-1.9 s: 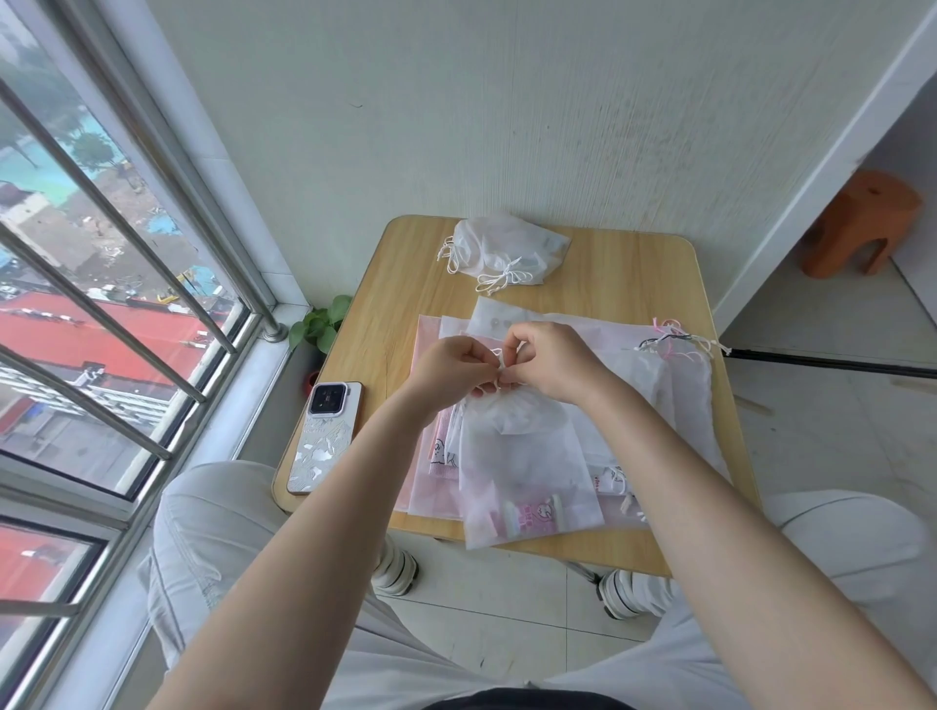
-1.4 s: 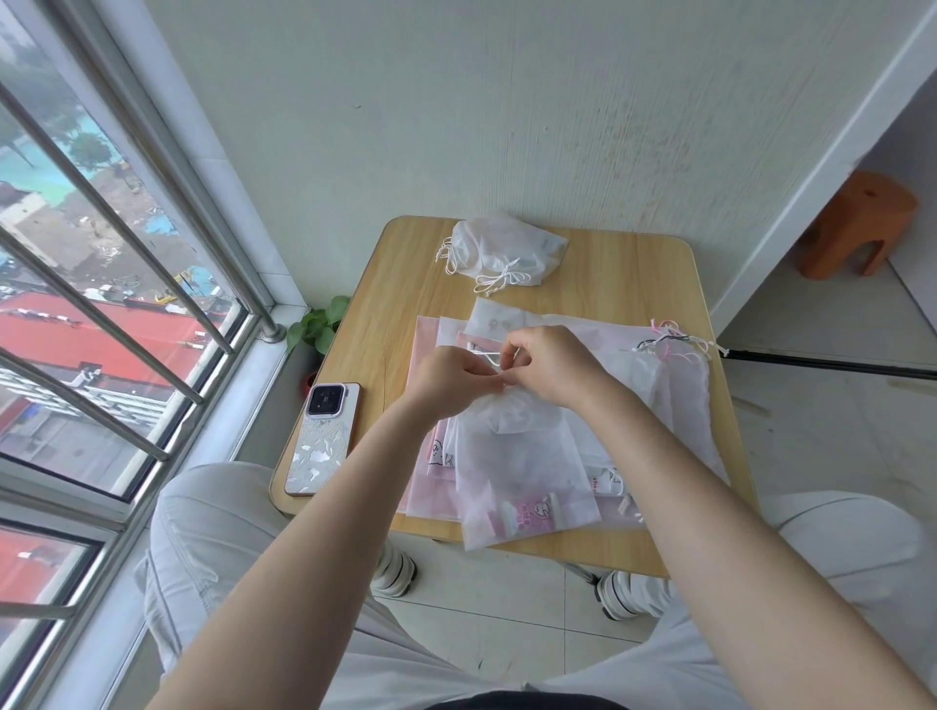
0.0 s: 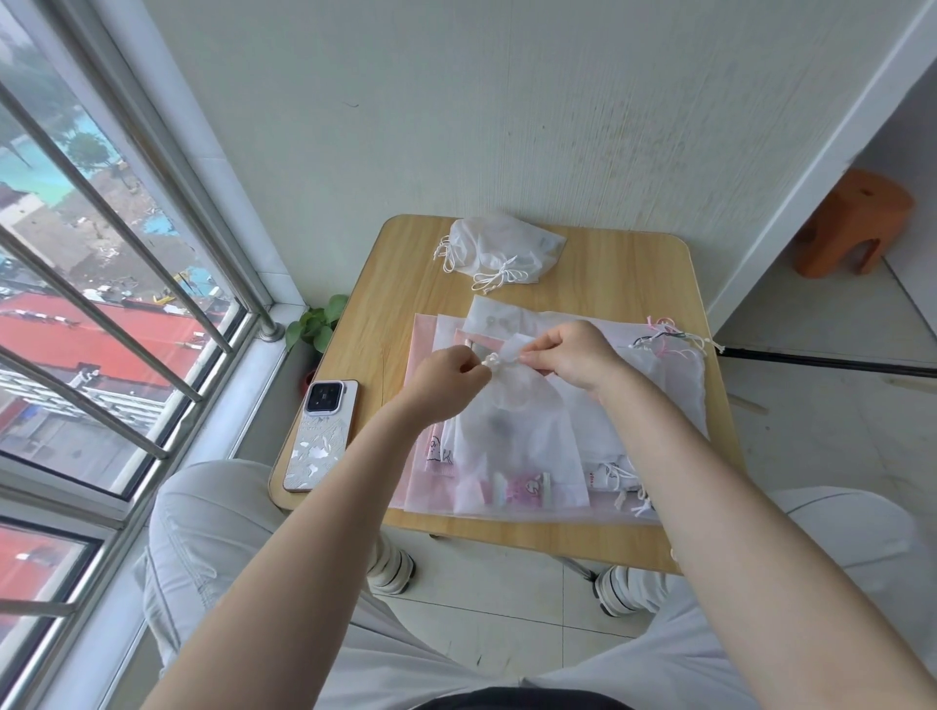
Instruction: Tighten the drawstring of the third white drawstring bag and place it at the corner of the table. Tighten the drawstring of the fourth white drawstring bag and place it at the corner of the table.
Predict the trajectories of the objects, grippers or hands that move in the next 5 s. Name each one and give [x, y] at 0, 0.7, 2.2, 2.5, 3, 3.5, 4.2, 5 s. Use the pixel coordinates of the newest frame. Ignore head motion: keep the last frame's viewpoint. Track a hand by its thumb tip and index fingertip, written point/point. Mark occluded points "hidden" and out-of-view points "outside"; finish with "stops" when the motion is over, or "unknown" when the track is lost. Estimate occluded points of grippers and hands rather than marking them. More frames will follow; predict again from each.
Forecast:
white drawstring bag with pink item: [517, 439] [515, 409] [505, 246] stops
white drawstring bag with tan item: [587, 417] [587, 417] [576, 385] [565, 379] [499, 431] [484, 432] [494, 454] [500, 448]
left hand: [478, 368]/[473, 381] [498, 345]/[481, 345] [555, 338]/[556, 340] [509, 347]/[506, 355] [495, 330]/[488, 359] [439, 332]/[461, 346] [408, 347]/[424, 364] [461, 356]/[442, 395]
right hand: [521, 361]/[525, 360] [496, 316]/[525, 330] [569, 330]/[562, 335] [591, 324]/[605, 322] [485, 353]/[486, 349] [507, 338]/[531, 362] [556, 339]/[568, 350] [502, 360]/[509, 389]

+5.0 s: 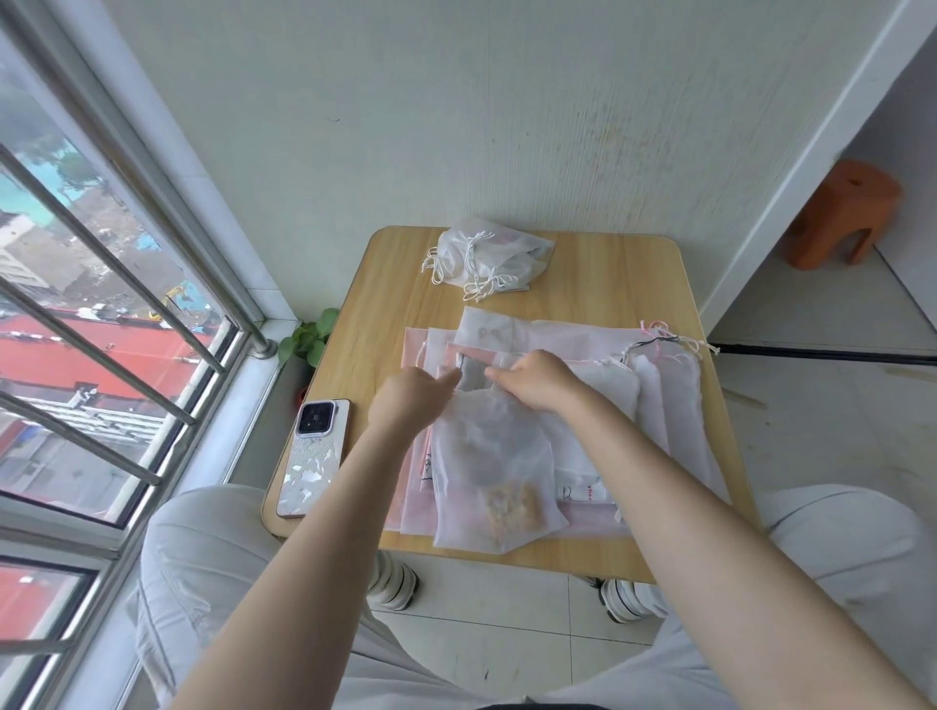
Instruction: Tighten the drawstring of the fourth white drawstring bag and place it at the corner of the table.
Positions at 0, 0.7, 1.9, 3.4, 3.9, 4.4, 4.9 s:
left hand: [452, 372]/[434, 412] [510, 375]/[506, 399] [485, 370]/[478, 358] [424, 364]/[427, 374] [416, 354]/[427, 365] [480, 372]/[480, 385] [483, 358]/[491, 379]
right hand: [495, 374]/[501, 405] [482, 323]/[479, 336] [493, 373]/[485, 356] [538, 347]/[517, 355] [513, 398]/[515, 405] [503, 380]/[500, 382] [506, 386]/[508, 392]

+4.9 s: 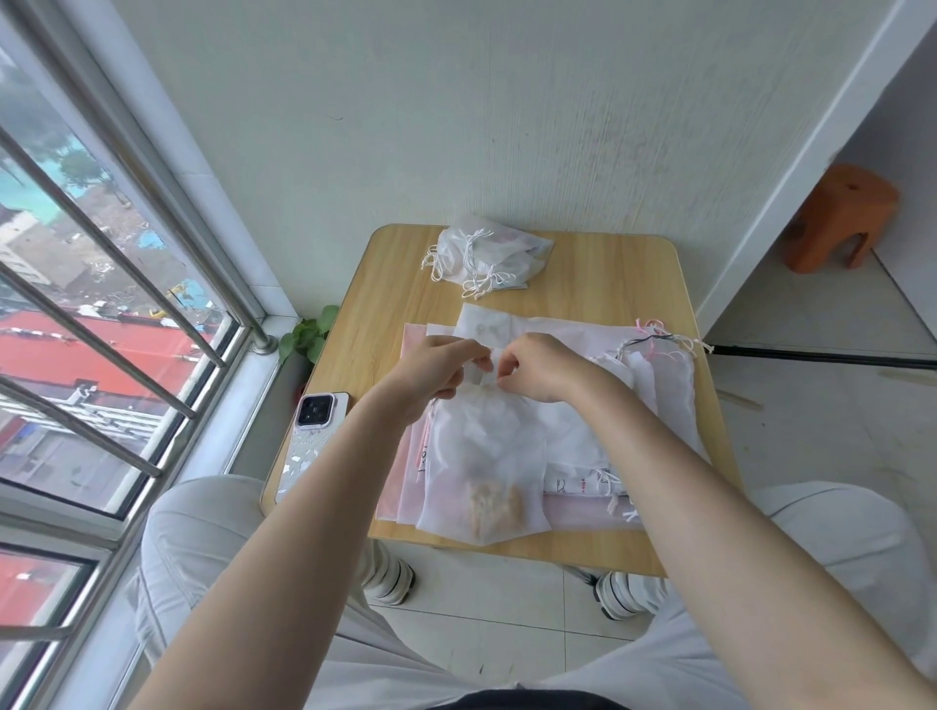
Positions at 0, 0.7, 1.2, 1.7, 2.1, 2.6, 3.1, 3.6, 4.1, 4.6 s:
left hand: [480, 351]/[487, 372] [494, 372]/[476, 396] [470, 361]/[486, 378] [474, 361]/[482, 376] [476, 359]/[483, 374] [478, 363]/[475, 366] [485, 375]/[482, 369] [481, 368]/[482, 368] [488, 363]/[476, 367] [465, 368]/[449, 384]
right hand: [503, 380]/[504, 386] [485, 327]/[479, 334] [484, 370]/[480, 361] [481, 376]/[490, 362] [491, 364]/[497, 365] [481, 374]/[497, 361] [491, 365]/[488, 362] [493, 365]/[493, 380] [493, 368]/[492, 368] [513, 351]/[522, 359]

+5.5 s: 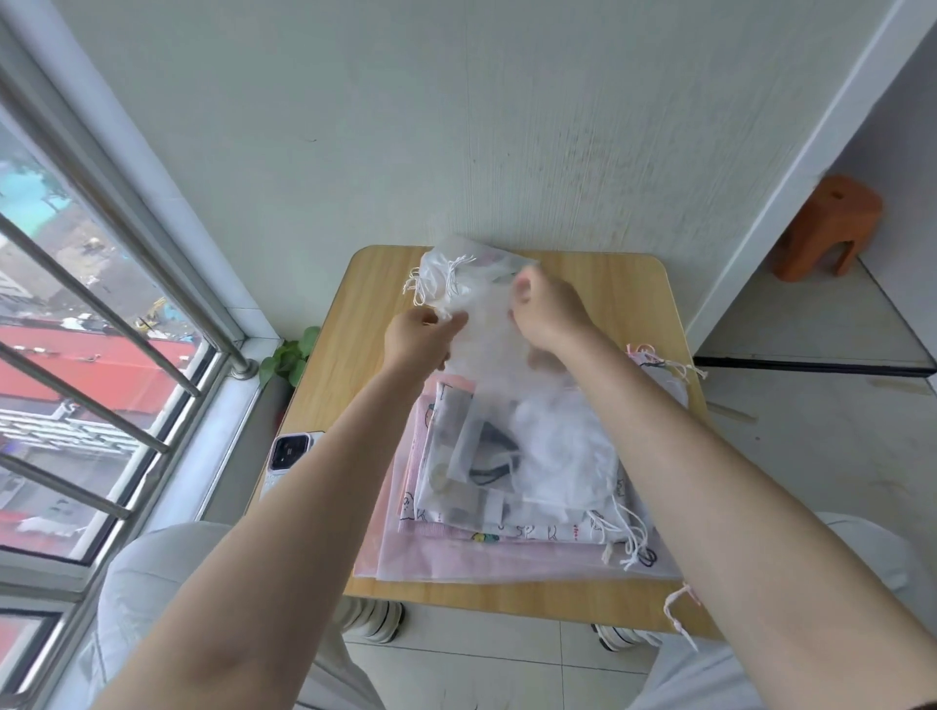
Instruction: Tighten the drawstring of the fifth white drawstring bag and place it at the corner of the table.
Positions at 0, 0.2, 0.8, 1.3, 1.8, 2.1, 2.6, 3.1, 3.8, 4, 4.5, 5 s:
white drawstring bag with tan item: [495, 337] [469, 261] [475, 275] stops
white drawstring bag with black item: [534, 447] [534, 447] [533, 443] [530, 435] [461, 494] [454, 497] [469, 507] [473, 503] [473, 514] [472, 516] [479, 523] [477, 513]
left hand: [460, 315]/[441, 335] [462, 322]/[459, 335] [481, 381]/[490, 384] [497, 374]/[493, 384] [443, 368]/[453, 405] [393, 374]/[410, 381] [366, 402]/[383, 409] [398, 343]/[394, 337] [465, 413]/[461, 430] [459, 390]/[470, 401] [486, 399]/[496, 420] [476, 412]/[475, 407]
right hand: [524, 300]/[516, 292] [502, 286]/[496, 256] [565, 379]/[548, 373] [562, 349]/[578, 329] [464, 398]/[460, 402] [456, 390]/[470, 397] [507, 385]/[534, 398] [505, 351]/[519, 354] [476, 423]/[482, 440] [483, 420]/[488, 432] [485, 376]/[492, 408] [465, 426]/[469, 432]

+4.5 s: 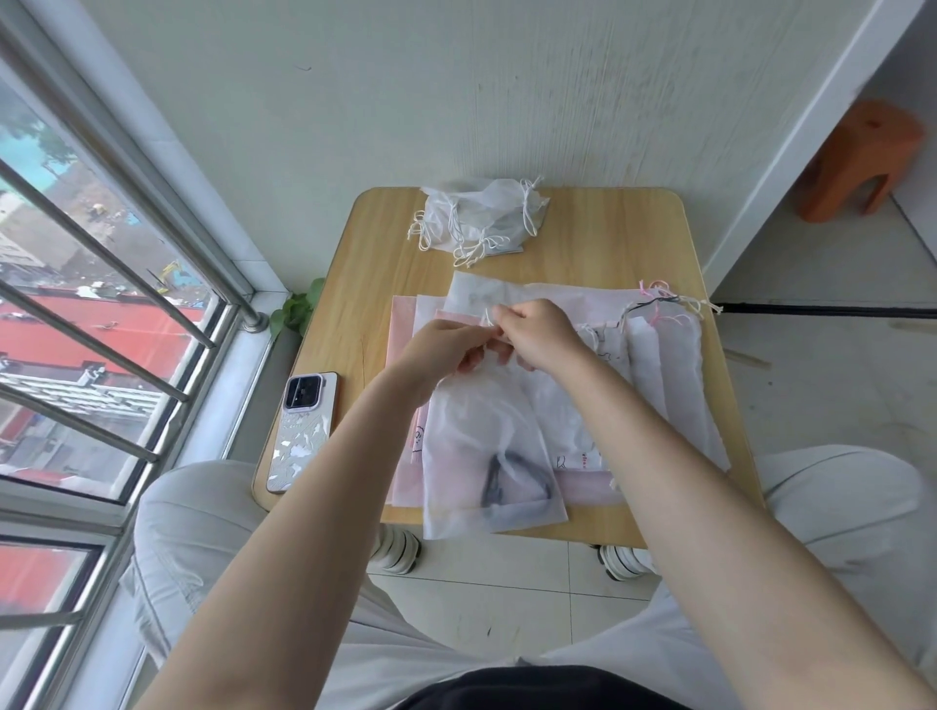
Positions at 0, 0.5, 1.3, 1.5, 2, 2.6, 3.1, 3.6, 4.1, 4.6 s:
white drawstring bag with black item: [489, 452] [487, 443] [484, 433] [485, 434] [486, 433] [486, 430] [487, 429] [486, 445] stops
left hand: [495, 333]/[505, 353] [485, 347]/[484, 343] [477, 338]/[467, 335] [470, 339]/[471, 332] [461, 313]/[472, 317] [449, 320]/[462, 330] [440, 328]/[437, 343] [408, 325]/[393, 314] [447, 341]/[425, 357] [475, 342]/[480, 357]
right hand: [493, 311]/[501, 343] [474, 360]/[478, 366] [478, 337]/[477, 320] [489, 338]/[478, 327] [493, 340]/[471, 316] [501, 327]/[485, 296] [527, 297]/[508, 312] [484, 373]/[493, 371] [481, 369]/[488, 368] [494, 371]/[512, 382]

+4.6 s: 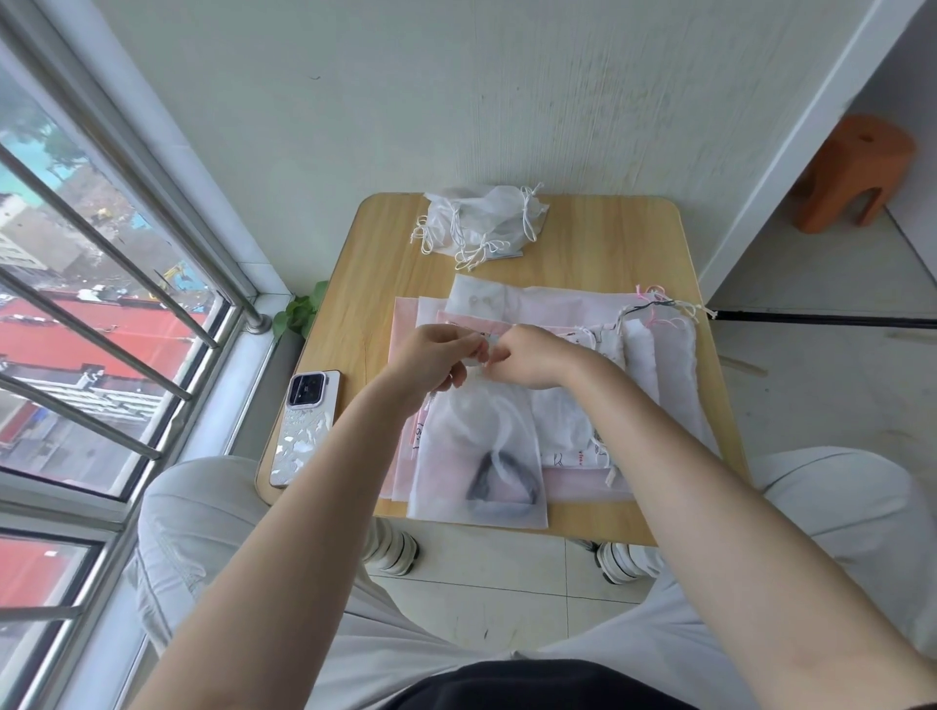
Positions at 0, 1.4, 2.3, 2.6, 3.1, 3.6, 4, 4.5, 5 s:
white drawstring bag with black item: [479, 445] [495, 447] [494, 439] [495, 438] [494, 438] [490, 433] [490, 434] [490, 431] [501, 412]
left hand: [475, 341]/[480, 356] [476, 345]/[479, 359] [500, 349]/[493, 346] [499, 350]/[483, 361] [497, 354]/[475, 365] [484, 342]/[467, 329] [493, 343]/[480, 343] [476, 366]/[460, 371] [499, 345]/[483, 346]
right hand: [493, 369]/[511, 380] [497, 343]/[494, 347] [495, 348]/[495, 341] [496, 341]/[477, 334] [504, 340]/[474, 332] [493, 348]/[484, 350] [494, 349]/[485, 342] [522, 327]/[525, 331] [504, 304]/[508, 307]

